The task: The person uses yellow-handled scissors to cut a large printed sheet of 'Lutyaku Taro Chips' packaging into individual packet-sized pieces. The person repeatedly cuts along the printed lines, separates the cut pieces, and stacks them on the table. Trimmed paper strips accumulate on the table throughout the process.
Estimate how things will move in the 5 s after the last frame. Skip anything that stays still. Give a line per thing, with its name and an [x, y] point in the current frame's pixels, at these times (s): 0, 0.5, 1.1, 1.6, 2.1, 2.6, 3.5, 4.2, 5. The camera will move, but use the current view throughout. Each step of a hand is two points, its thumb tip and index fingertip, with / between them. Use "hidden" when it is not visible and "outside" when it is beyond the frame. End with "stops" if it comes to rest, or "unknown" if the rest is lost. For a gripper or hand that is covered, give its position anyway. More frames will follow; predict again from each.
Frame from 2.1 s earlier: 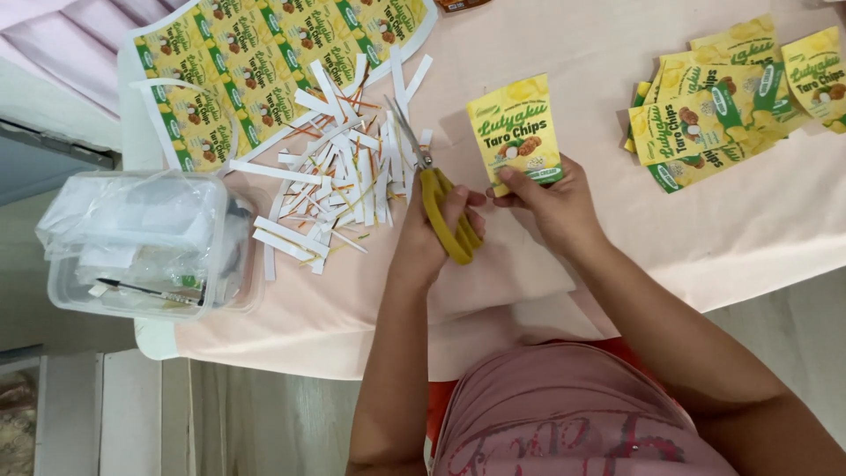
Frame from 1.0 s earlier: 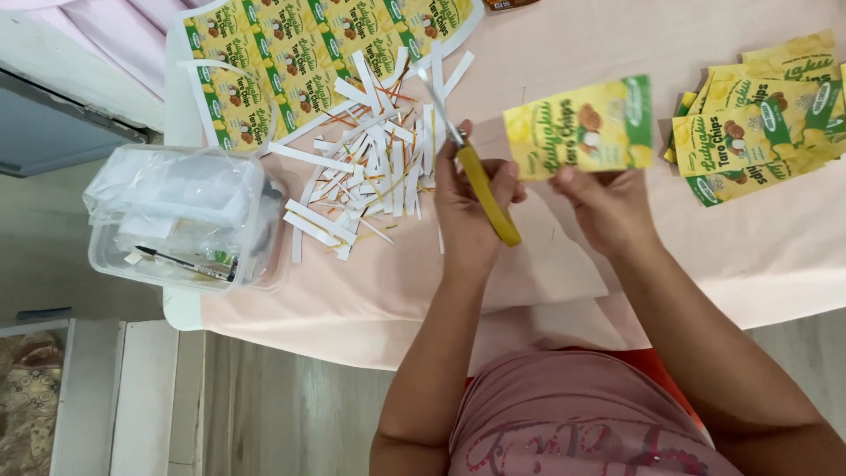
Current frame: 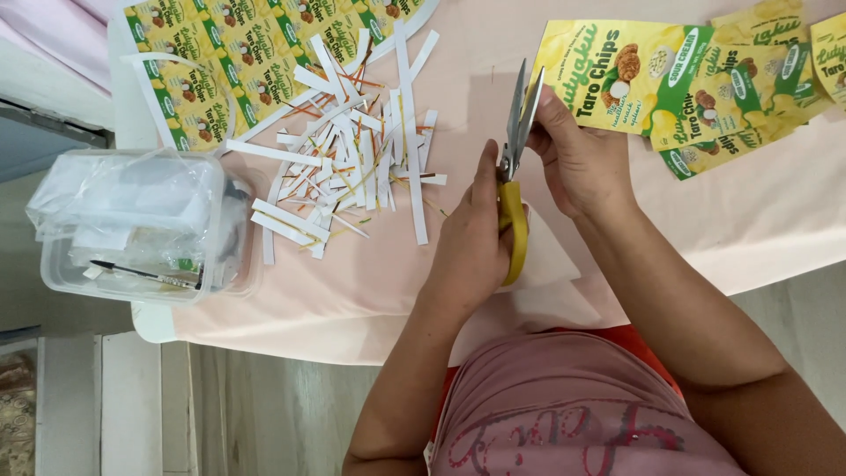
yellow-handled scissors: [510, 190] [511, 189] [506, 190] [506, 191] [503, 188] [498, 182] [389, 181] [403, 173] [403, 173]
single taro chips label: [619, 77] [617, 77] [612, 78] [610, 78] [591, 89] [577, 98] [727, 67] [734, 77] hidden
stack of cut taro chips labels: [743, 99] [743, 99] [743, 99] [743, 99] [743, 99] [743, 99] [743, 99] [743, 99] [718, 99]
left hand: [521, 212]/[490, 145] [524, 210]/[492, 143] [521, 210]/[493, 148] [523, 210]/[496, 150] [522, 207]/[490, 147] [525, 200]/[485, 143] [401, 167]/[403, 146] [416, 167]/[407, 151] [415, 167]/[408, 150]
right hand: [541, 92]/[555, 66] [541, 91]/[552, 70] [541, 83]/[545, 87] [537, 84]/[540, 87] [520, 100]/[524, 98] [507, 118]/[514, 115] [691, 45]/[673, 51] [698, 119]/[715, 84] [736, 91]/[782, 52]

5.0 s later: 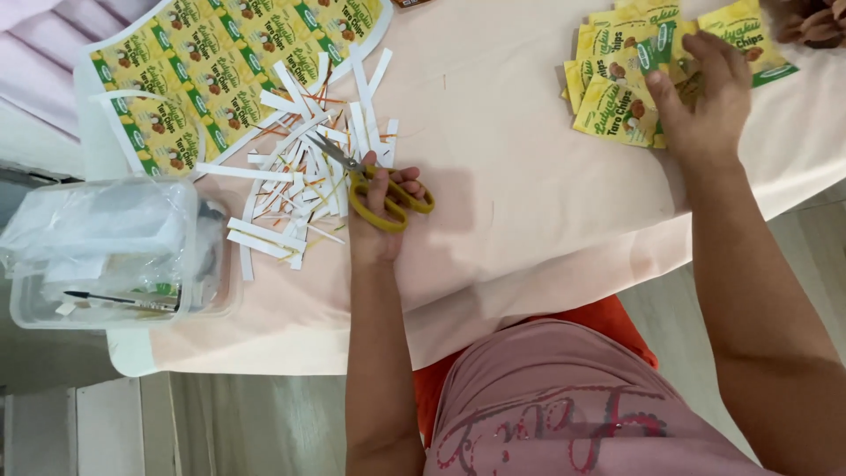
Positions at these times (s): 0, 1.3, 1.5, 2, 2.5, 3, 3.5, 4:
yellow-handled scissors: [373, 182] [395, 179] stops
stack of cut taro chips labels: [632, 77] [638, 59] [625, 64] [536, 74] [480, 107] [476, 127] [477, 122] [472, 118]
single taro chips label: [747, 42] [706, 30] hidden hidden hidden hidden hidden hidden
left hand: [381, 169]/[374, 156] [608, 95]/[568, 44] [594, 87]/[584, 55] [505, 110]/[480, 62] [458, 127]/[411, 87] [477, 147]/[402, 105] [461, 144]/[419, 114] [465, 141]/[404, 116]
right hand: [653, 75]/[687, 39] [665, 68]/[727, 19] [661, 50]/[660, 37] [543, 100]/[590, 40] [491, 111]/[505, 72] [498, 140]/[509, 72] [500, 125]/[508, 81] [499, 122]/[494, 88]

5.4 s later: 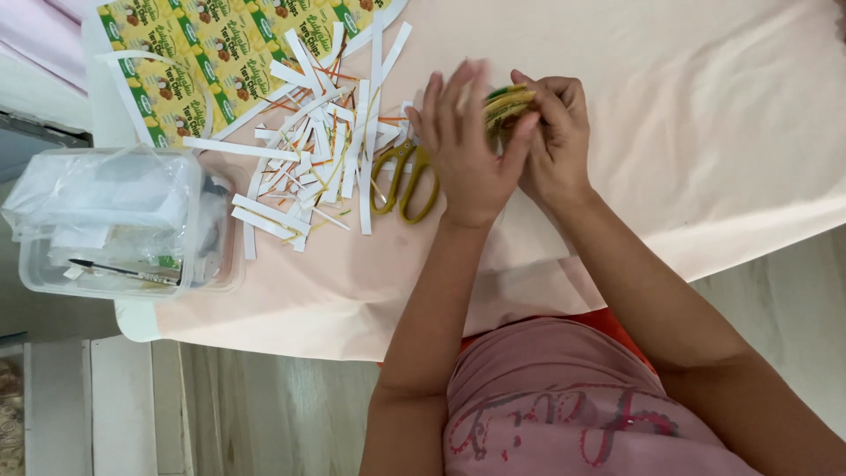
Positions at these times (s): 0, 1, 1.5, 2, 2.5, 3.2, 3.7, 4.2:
stack of cut taro chips labels: [508, 106] [491, 110] [491, 109] [485, 107] [519, 106] [517, 105] [523, 107] [516, 121]
left hand: [530, 116]/[484, 69] [453, 102]/[462, 87] [455, 111]/[427, 71] [460, 125]/[445, 96] [496, 102]/[488, 99] [489, 110]/[490, 96] [481, 102]/[471, 80] [489, 107]/[472, 82]
right hand: [526, 109]/[517, 80] [535, 103]/[526, 69] [536, 106]/[528, 69] [531, 104]/[516, 71] [560, 106]/[546, 82] [527, 90]/[538, 69] [581, 79]/[565, 71] [553, 76]/[546, 61]

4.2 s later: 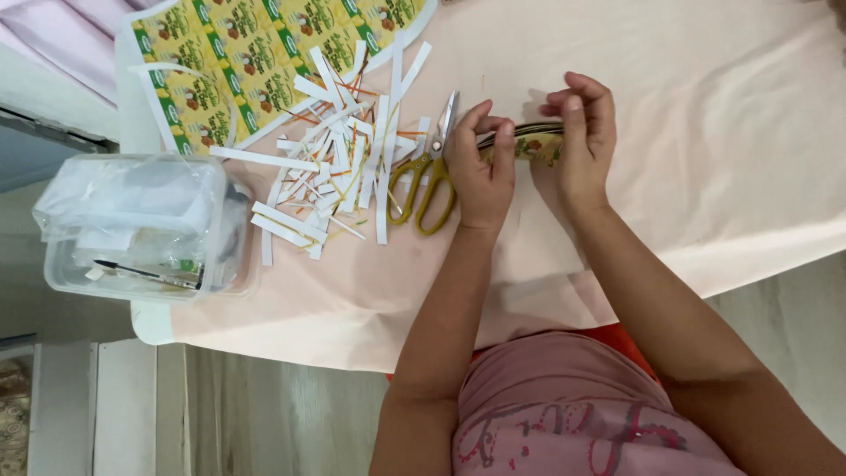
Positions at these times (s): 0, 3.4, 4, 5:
yellow-handled scissors: [431, 169] [419, 160] [312, 134] [434, 228]
large printed taro chips sheet: hidden hidden [516, 108] [496, 114]
left hand: [507, 126]/[491, 103] [432, 196]/[400, 149] [342, 134]/[316, 123] [455, 252]/[451, 213]

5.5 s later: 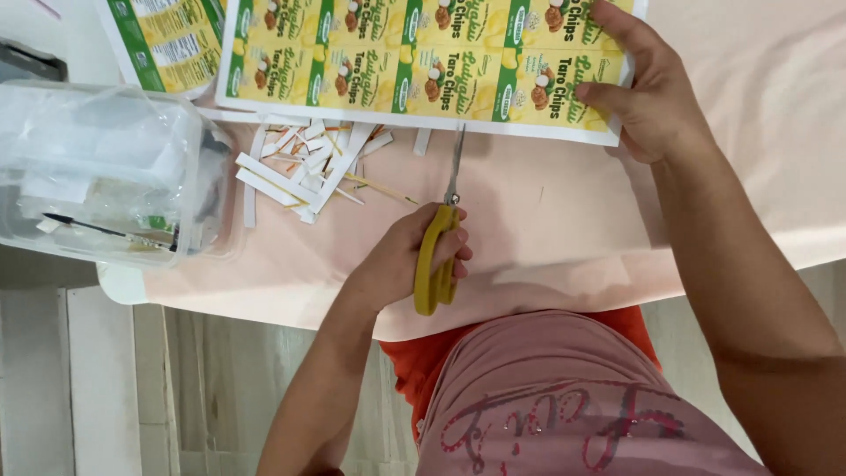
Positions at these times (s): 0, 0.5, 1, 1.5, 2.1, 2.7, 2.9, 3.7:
yellow-handled scissors: [447, 218] [469, 210] [470, 201] [469, 200] [467, 199] [468, 178] stops
large printed taro chips sheet: [430, 56] [432, 79] [432, 82] [431, 75] [426, 67] [426, 64] [424, 64] [426, 52]
left hand: [463, 231]/[467, 226] [487, 227]/[487, 206] [485, 216]/[488, 191] [483, 217]/[487, 202] [481, 218]/[486, 209] [484, 197]/[489, 185] [486, 196]/[489, 188] [482, 201]/[481, 159]
right hand: [578, 93]/[593, 13] [558, 124]/[578, 47] [561, 127]/[581, 45] [560, 125]/[581, 43] [560, 123]/[581, 43] [554, 133]/[573, 55] [555, 133]/[571, 54] [550, 143]/[577, 43]

